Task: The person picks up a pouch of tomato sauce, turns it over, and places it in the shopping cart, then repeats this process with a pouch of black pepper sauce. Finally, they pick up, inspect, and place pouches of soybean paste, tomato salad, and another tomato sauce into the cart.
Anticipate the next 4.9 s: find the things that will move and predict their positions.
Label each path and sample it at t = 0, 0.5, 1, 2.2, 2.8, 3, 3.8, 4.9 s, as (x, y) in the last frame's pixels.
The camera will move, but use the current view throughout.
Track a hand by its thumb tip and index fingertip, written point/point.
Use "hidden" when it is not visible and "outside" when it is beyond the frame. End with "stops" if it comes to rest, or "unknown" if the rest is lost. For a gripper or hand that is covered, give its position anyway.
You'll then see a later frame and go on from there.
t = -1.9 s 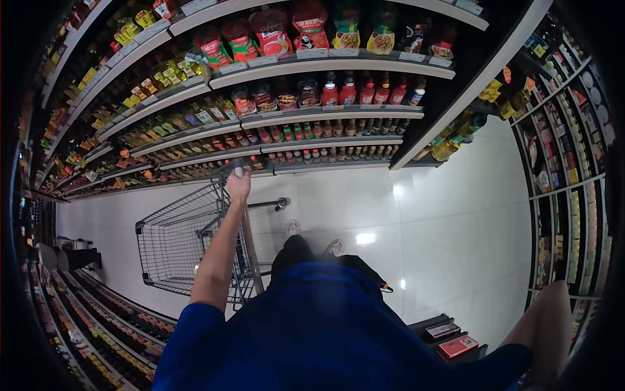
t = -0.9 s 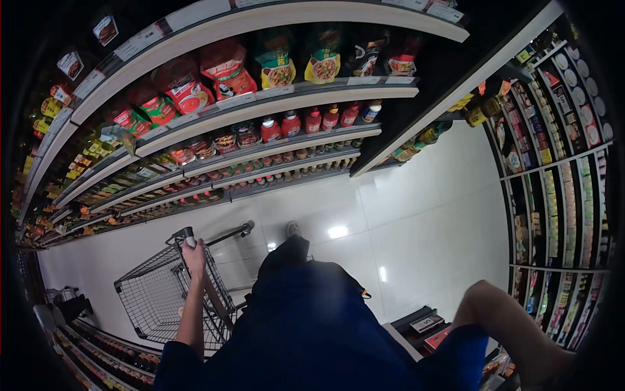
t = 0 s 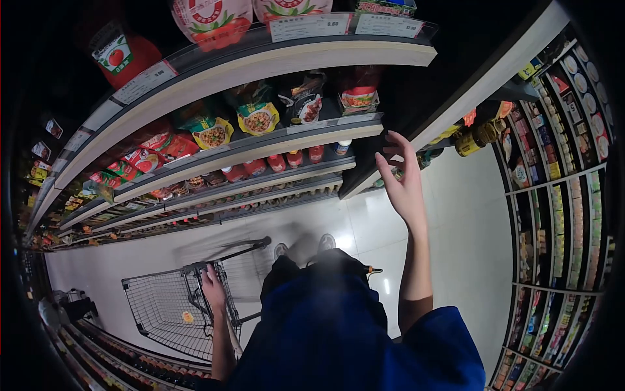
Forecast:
metal shopping cart: (178, 309) (195, 308) (200, 307) stops
red tomato sauce pouch with green top: (359, 91) (359, 91) (359, 91) (366, 99) (388, 166) (391, 185) (417, 190) (358, 267)
left hand: (210, 267)/(208, 269) (241, 260)/(245, 265) (260, 255)/(266, 261) (284, 276)/(279, 272) (311, 243)/(295, 214) (371, 245)/(366, 210) (411, 267)/(395, 225) (353, 274)/(343, 256)
right hand: (381, 157)/(392, 134) (383, 125)/(398, 101) (374, 95)/(394, 76) (377, 93)/(374, 82) (412, 145)/(402, 128) (429, 147)/(415, 132) (438, 196)/(402, 181) (352, 279)/(339, 260)

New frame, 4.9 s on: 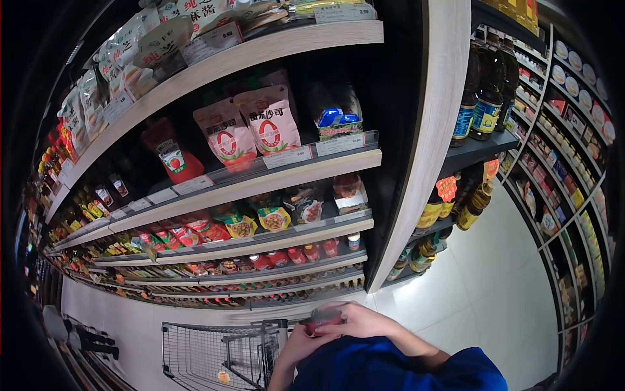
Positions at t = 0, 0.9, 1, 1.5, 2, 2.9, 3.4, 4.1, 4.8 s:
red tomato sauce pouch with green top: (324, 319) (222, 352) (228, 359) (257, 355) (248, 339) stops
black pepper sauce pouch: (306, 206) (306, 206) (306, 206) (306, 206) (306, 206) (306, 206) (305, 208) (297, 220) (316, 243)
left hand: (335, 334)/(330, 322) (220, 346)/(220, 346) (227, 352)/(225, 353) (256, 355)/(251, 353) (260, 355)/(262, 355) (278, 339)/(273, 333) (254, 303)/(252, 297) (300, 231)/(290, 212) (322, 287)/(319, 270)
right hand: (323, 331)/(318, 318) (315, 315)/(312, 307) (316, 316)/(314, 309) (300, 323)/(300, 319) (312, 318)/(313, 314) (324, 221)/(328, 201) (304, 199)/(309, 186) (309, 213)/(298, 199) (314, 212)/(305, 202)

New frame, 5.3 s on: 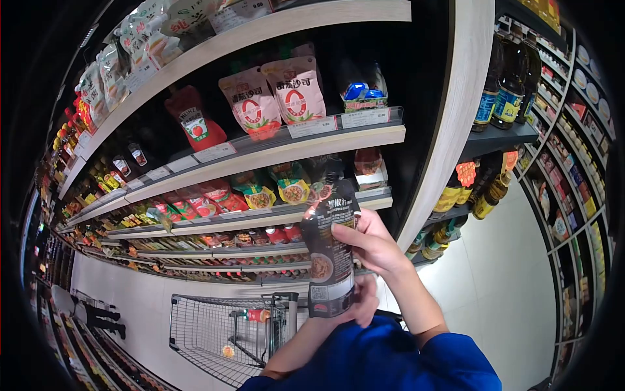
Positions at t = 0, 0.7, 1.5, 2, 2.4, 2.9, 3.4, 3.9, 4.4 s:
black pepper sauce pouch: (330, 246) (351, 251) (322, 292) (235, 320) (257, 346) hidden hidden hidden hidden
left hand: (338, 272)/(365, 293) (354, 279)/(354, 269) (321, 291)/(315, 270) (235, 322)/(231, 321) (258, 344)/(252, 345) (254, 326)/(254, 326) (309, 302)/(292, 289) (294, 306)/(285, 289) (273, 303)/(267, 282)
right hand: (332, 226)/(320, 213) (349, 230)/(342, 231) (330, 287)/(321, 276) (345, 282)/(344, 279) (333, 292)/(333, 290) (338, 284)/(337, 282) (328, 263)/(327, 257) (318, 242)/(315, 231) (305, 238)/(303, 225)

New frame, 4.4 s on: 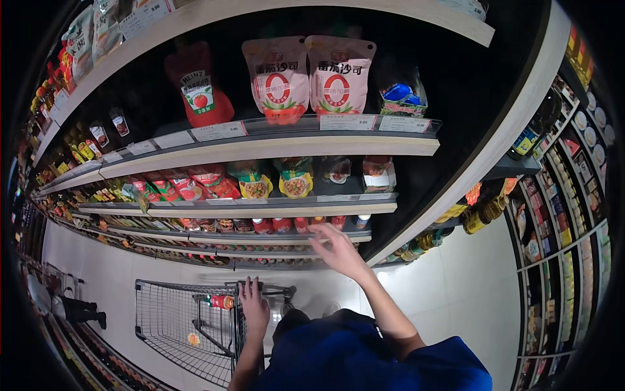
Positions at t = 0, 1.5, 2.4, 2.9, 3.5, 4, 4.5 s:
green and yellow soybean paste pouch: (295, 178) (289, 182) (257, 262) (256, 273) (263, 271) (301, 253) (319, 243)
left hand: (261, 303)/(256, 281) (226, 266)/(224, 258) (234, 289)/(246, 278) (232, 299)/(249, 276) (246, 299)/(259, 284) (295, 280)/(301, 262) (295, 244)/(318, 250)
right hand: (314, 243)/(312, 227) (276, 179)/(283, 164) (207, 234)/(214, 221) (207, 242)/(215, 231) (217, 249)/(227, 231) (283, 241)/(286, 217) (321, 233)/(312, 226)

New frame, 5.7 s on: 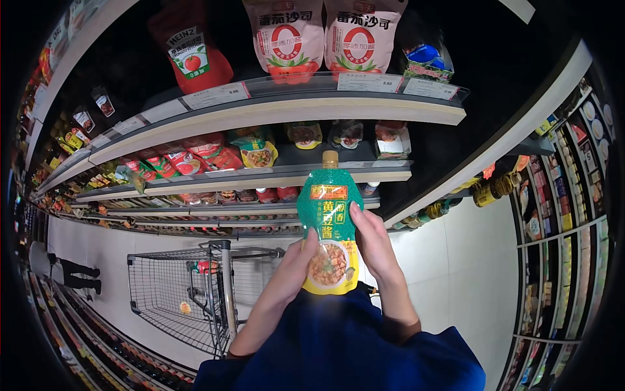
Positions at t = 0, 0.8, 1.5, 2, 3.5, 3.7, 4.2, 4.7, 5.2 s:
green and yellow soybean paste pouch: (330, 230) (349, 229) (357, 223) (359, 223) (277, 264) (190, 252) (174, 292) (185, 290) (235, 317)
left hand: (308, 231)/(333, 239) (331, 245)/(343, 237) (362, 274)/(363, 255) (362, 274)/(365, 255) (291, 273)/(287, 250) (221, 258)/(217, 250) (183, 290)/(176, 288) (201, 291)/(201, 294) (206, 296)/(206, 294)
right hand: (354, 208)/(333, 207) (356, 198)/(350, 198) (370, 194)/(368, 205) (373, 195)/(368, 200) (279, 272)/(269, 251) (263, 267)/(255, 251) (222, 275)/(220, 266) (225, 284)/(223, 279) (219, 286)/(218, 282)

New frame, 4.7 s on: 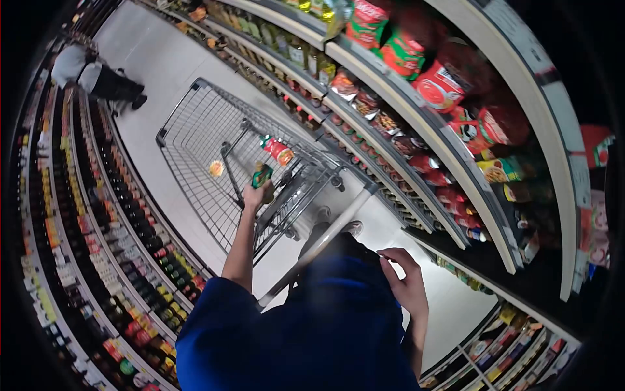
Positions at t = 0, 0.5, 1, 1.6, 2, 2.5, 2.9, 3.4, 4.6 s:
metal shopping cart: (234, 166) (234, 166) (234, 166) (244, 173) (253, 186) (281, 204) (286, 214) (303, 221) (345, 248)
green and yellow soybean paste pouch: (262, 180) (302, 250) stops
left hand: (268, 182)/(261, 183) (268, 190)/(268, 187) (294, 198)/(300, 207) (278, 216)/(287, 212) (306, 240)/(314, 236) (314, 271)/(320, 267) (209, 225)/(210, 222) (210, 224)/(215, 219) (245, 226)/(246, 213)
right hand: (383, 262)/(383, 253) (371, 256)/(368, 248) (330, 248)/(330, 239) (301, 274)/(297, 273) (322, 286)/(319, 281) (360, 303)/(356, 299) (374, 316)/(368, 317) (390, 329)/(386, 330) (408, 350)/(408, 353)

